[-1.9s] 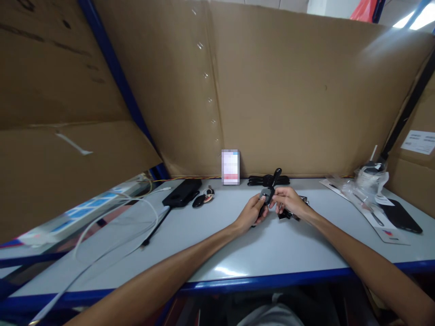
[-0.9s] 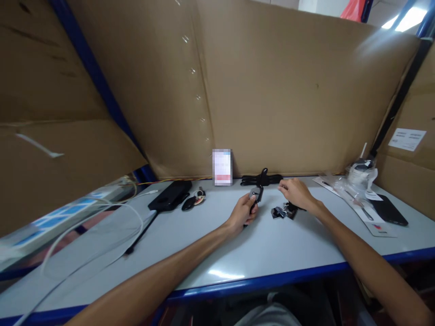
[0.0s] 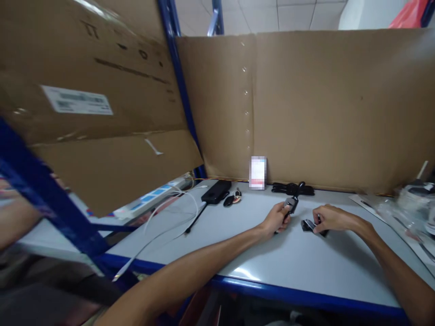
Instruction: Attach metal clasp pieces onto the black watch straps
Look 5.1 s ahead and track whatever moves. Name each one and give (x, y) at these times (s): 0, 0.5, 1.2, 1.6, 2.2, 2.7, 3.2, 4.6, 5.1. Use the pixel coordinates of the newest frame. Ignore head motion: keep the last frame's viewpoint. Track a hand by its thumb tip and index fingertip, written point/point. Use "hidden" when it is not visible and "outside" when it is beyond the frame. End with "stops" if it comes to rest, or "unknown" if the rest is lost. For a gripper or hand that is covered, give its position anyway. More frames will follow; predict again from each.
black clasp piece: hidden (307, 233) (307, 233) (305, 229) (312, 232) (302, 212) (294, 208) stops
right hand: (315, 230)/(316, 226) (319, 222)/(319, 223) (309, 211)/(307, 209) (310, 238)/(302, 234) (316, 238)/(308, 229) (301, 210)/(305, 210) (293, 204)/(299, 211) (317, 201)/(321, 206) (311, 216)/(310, 215)

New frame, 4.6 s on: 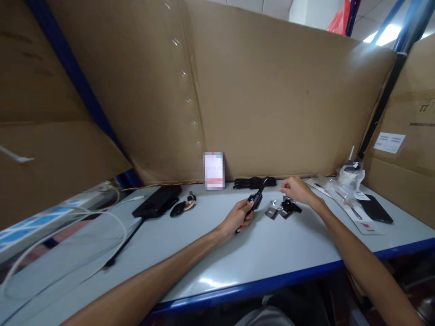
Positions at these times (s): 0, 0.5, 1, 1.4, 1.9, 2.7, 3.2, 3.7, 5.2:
black watch strap: (255, 200) (257, 200) (258, 203) (257, 204) (256, 206) (258, 212) stops
left hand: (257, 201)/(251, 208) (259, 202)/(253, 209) (260, 202)/(256, 208) (261, 203)/(257, 209) (261, 204)/(255, 210) (260, 212)/(257, 213) (260, 213)/(256, 213) stops
right hand: (279, 190)/(283, 194) (275, 205)/(274, 205) (263, 194)/(261, 194) (262, 198)/(254, 200) (263, 204)/(256, 206) (261, 204)/(254, 208) (258, 202)/(259, 205) (259, 199)/(254, 201) (260, 200)/(253, 203)

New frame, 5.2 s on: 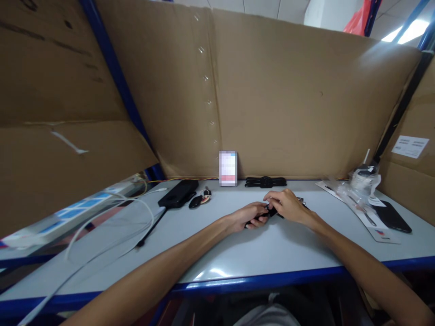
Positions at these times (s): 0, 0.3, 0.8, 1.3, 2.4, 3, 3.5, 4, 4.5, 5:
black watch strap: (269, 211) (269, 211) (271, 211) (268, 196) (266, 192) (264, 191) (266, 191) (269, 195) stops
left hand: (270, 213)/(268, 211) (270, 214)/(268, 211) (270, 214)/(269, 212) (270, 199)/(268, 200) (268, 194)/(265, 196) (266, 192)/(263, 203) (267, 194)/(264, 204) (269, 198)/(266, 208) stops
right hand: (271, 199)/(264, 202) (272, 198)/(264, 200) (274, 197)/(265, 200) (281, 182)/(278, 183) (266, 199)/(268, 202) (266, 197)/(269, 201) (269, 198)/(270, 199) (281, 185)/(278, 187) (270, 200)/(271, 199) (287, 173)/(288, 182)

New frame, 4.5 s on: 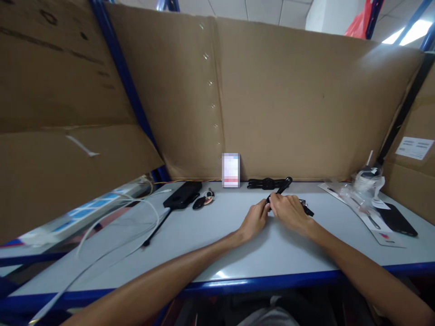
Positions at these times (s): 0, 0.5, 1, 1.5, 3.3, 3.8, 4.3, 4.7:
black watch strap: (271, 197) (272, 198) (276, 201) (276, 201) (310, 189) stops
black watch strap: hidden hidden hidden hidden hidden (269, 186) (262, 199) (259, 194)
black clasp piece: (271, 197) (271, 197) (273, 200) (273, 199) (306, 189) (306, 189) hidden hidden
left hand: (270, 204)/(269, 213) (271, 200)/(268, 209) (275, 203)/(268, 212) (275, 204)/(267, 212) (255, 199)/(259, 193) (266, 189)/(265, 186) (257, 203)/(255, 203) (258, 196)/(256, 204)
right hand: (272, 202)/(273, 201) (289, 175)/(290, 184) (285, 178)/(289, 191) (286, 179)/(289, 191) (318, 188)/(321, 190) (322, 183)/(325, 186) (302, 195)/(304, 197) (290, 213)/(289, 205)

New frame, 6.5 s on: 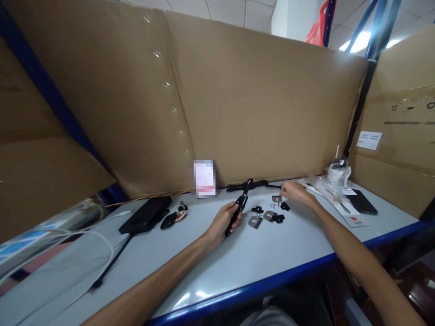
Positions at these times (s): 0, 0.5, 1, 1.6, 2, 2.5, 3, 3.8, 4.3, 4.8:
black clasp piece: (258, 210) (256, 210) (256, 213) (256, 194) (255, 200) (265, 203) hidden hidden hidden hidden
square metal clasp plate: (255, 221) (255, 221) (255, 221) (255, 221) (255, 221) (255, 221) (250, 224) (249, 206) (245, 201) (244, 202)
left hand: (242, 205)/(240, 208) (243, 204)/(240, 209) (243, 204)/(240, 208) (241, 206)/(239, 208) (245, 207)/(242, 211) (242, 204)/(239, 208) (242, 203)/(238, 207) (238, 196)/(240, 210) (248, 204)/(247, 212) (247, 204)/(245, 213)
right hand: (279, 194)/(284, 199) (254, 211)/(260, 208) (259, 218)/(258, 212) (258, 193)/(258, 196) (255, 200)/(257, 194) (265, 201)/(263, 203) (250, 228)/(255, 221) (252, 201)/(253, 200) (251, 203)/(253, 203) (251, 204)/(255, 207)

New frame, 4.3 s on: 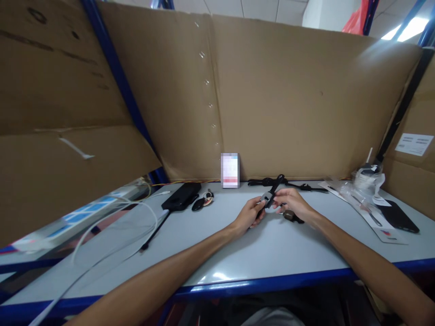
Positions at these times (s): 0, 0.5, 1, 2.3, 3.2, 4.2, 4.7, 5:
black clasp piece: hidden hidden (284, 204) (272, 200) (269, 200) (265, 195) stops
right hand: (272, 199)/(274, 199) (272, 200)/(275, 204) (290, 204)/(292, 205) (273, 199)/(273, 199) (267, 199)/(271, 205) (268, 196)/(271, 202) stops

